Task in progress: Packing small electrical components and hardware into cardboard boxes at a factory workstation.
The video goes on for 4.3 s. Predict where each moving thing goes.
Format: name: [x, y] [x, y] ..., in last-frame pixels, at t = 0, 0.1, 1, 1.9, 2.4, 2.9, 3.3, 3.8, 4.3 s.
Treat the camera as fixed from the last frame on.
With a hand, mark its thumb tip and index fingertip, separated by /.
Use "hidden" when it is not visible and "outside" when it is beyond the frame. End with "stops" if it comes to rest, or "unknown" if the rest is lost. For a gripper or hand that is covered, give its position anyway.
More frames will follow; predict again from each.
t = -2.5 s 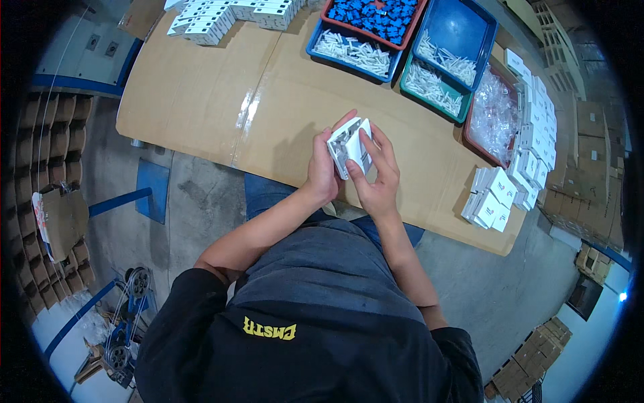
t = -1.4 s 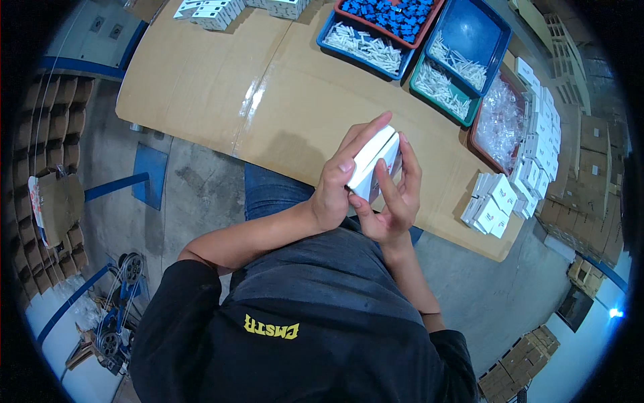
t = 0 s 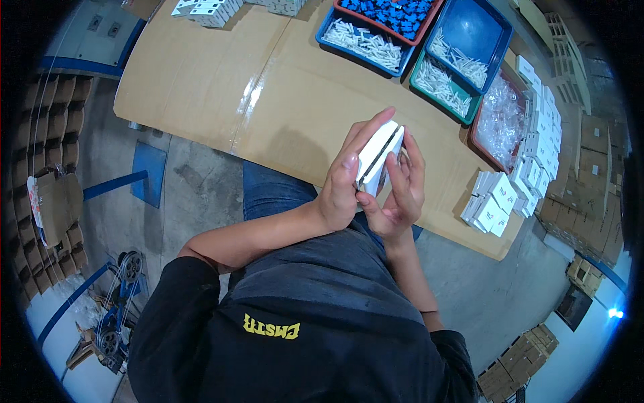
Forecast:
white plastic socket box with logo lid: [379, 158] [380, 158] [382, 160] [365, 152] [371, 152] [367, 154] stops
left hand: [352, 152]/[383, 112] [353, 154]/[383, 112] [360, 163]/[392, 121] [334, 112]/[377, 113] [343, 109]/[394, 130] [347, 117]/[389, 129] [344, 117]/[384, 128] [341, 123]/[382, 130] [337, 127]/[380, 133]
right hand: [353, 197]/[383, 152] [353, 197]/[382, 152] [354, 199]/[380, 156] [361, 196]/[368, 142] [405, 139]/[392, 122] [392, 143]/[381, 126] [385, 148]/[375, 133] [388, 142]/[375, 132] [385, 153]/[371, 141]

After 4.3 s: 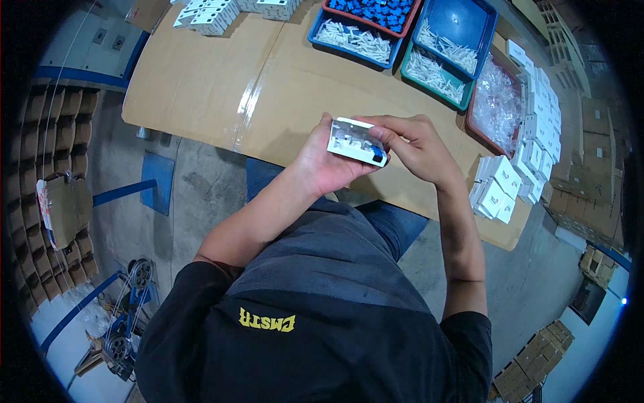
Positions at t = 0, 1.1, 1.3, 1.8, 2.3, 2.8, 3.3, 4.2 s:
white plastic socket box with logo lid: [357, 142] [366, 136] [361, 127] [364, 127] [364, 131] [365, 135] [367, 137] [369, 139]
left hand: [329, 115]/[371, 118] [346, 113]/[386, 119] [343, 112]/[382, 119] [342, 107]/[383, 116] [340, 110]/[380, 116] [342, 109]/[379, 116] [341, 113]/[378, 117] [345, 114]/[378, 118]
right hand: [374, 132]/[360, 122] [382, 126]/[372, 116] [389, 122]/[379, 120] [397, 124]/[390, 115] [393, 130]/[382, 111] [390, 136]/[377, 117] [392, 137]/[381, 121] [395, 140]/[380, 121]

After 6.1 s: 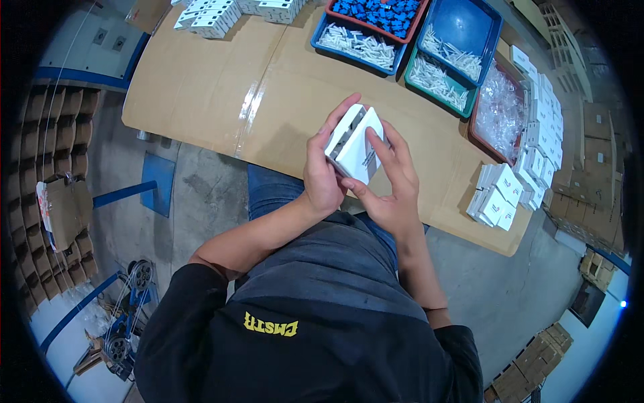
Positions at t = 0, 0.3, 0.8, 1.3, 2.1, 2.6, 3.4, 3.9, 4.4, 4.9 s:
white plastic socket box with logo lid: [354, 143] [355, 142] [356, 152] [361, 176] [374, 145] [374, 164] [370, 148] [369, 163] [372, 170] [372, 148]
left hand: [323, 124]/[355, 99] [330, 128]/[358, 97] [358, 148]/[363, 112] [365, 164]/[381, 139] [367, 160]/[360, 127] [366, 176]/[371, 148] [360, 156]/[358, 131] [362, 172]/[364, 148] [359, 173]/[370, 156] [360, 150]/[356, 120]
right hand: [345, 183]/[368, 129] [342, 182]/[362, 131] [366, 159]/[377, 129] [375, 149]/[364, 157] [377, 158]/[385, 139] [377, 178]/[383, 156] [382, 161]/[402, 133] [380, 177]/[384, 150] [384, 177]/[385, 156] [373, 173]/[384, 145]

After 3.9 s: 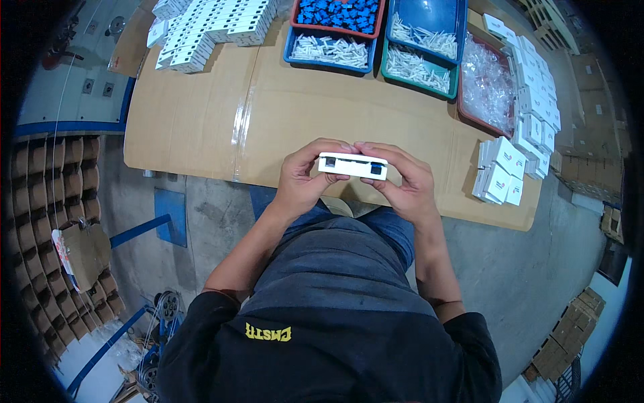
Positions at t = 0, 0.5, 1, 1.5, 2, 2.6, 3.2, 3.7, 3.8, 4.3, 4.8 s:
white plastic socket box with logo lid: [353, 166] [358, 171] [355, 150] [345, 154] [346, 150] [349, 146] [358, 141] [352, 146] [351, 132] [270, 1] outside
left hand: [349, 176]/[346, 152] [347, 177]/[353, 159] [344, 154]/[335, 126] [315, 127]/[362, 137] [323, 125]/[364, 136] [336, 135]/[341, 132] [337, 137]/[353, 148] [319, 138]/[310, 106] [286, 118]/[274, 97] [244, 115]/[231, 107] [250, 113]/[233, 105]
right hand: [367, 178]/[364, 150] [371, 176]/[367, 156] [361, 175]/[365, 145] [340, 188]/[353, 141] [341, 178]/[363, 138] [352, 157]/[360, 145] [380, 137]/[365, 144] [361, 157]/[363, 146] [359, 141]/[362, 130] [275, 7]/[282, 1] outside

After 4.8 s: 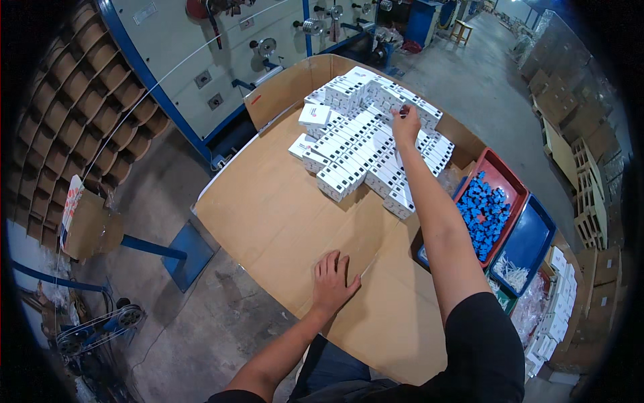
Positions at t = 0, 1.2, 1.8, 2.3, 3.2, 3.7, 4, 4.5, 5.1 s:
left hand: [358, 275]/[347, 257] [359, 276]/[347, 258] [359, 274]/[346, 255] [355, 269]/[345, 253] [375, 272]/[362, 254] [400, 310]/[398, 293] [398, 310]/[397, 295] [395, 312]/[397, 299] [391, 309]/[392, 298]
right hand: [392, 109]/[403, 107] [384, 100]/[389, 106] [374, 185]/[376, 188] [399, 333]/[401, 333] [425, 362]/[426, 362] [426, 360]/[426, 360] [426, 360]/[425, 361] stops

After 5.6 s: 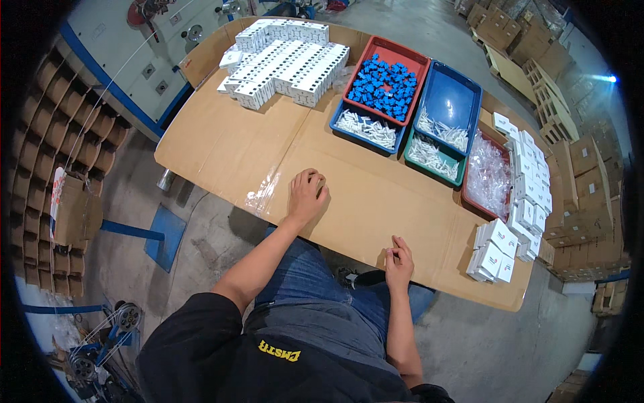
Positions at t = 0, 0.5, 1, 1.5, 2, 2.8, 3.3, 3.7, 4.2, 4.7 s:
white plastic socket box with logo lid: [500, 232] [500, 232] [500, 232] [500, 231] [478, 208] [405, 232] [402, 231] [390, 233] [386, 230] [385, 229]
left hand: [325, 188]/[322, 179] [320, 185]/[318, 176] [319, 182]/[318, 176] [320, 183]/[319, 176] [321, 184]/[319, 174] [397, 264]/[407, 201] [392, 264]/[405, 205] [394, 241]/[394, 207] [383, 224]/[390, 232] [382, 221]/[390, 232]
right hand: [390, 250]/[390, 251] [389, 245]/[391, 244] [485, 232]/[502, 234] [488, 232]/[505, 236] [460, 223]/[485, 215] [387, 252]/[417, 222] [382, 252]/[408, 223] [377, 254]/[404, 220] [371, 248]/[392, 216] [376, 247]/[389, 217]

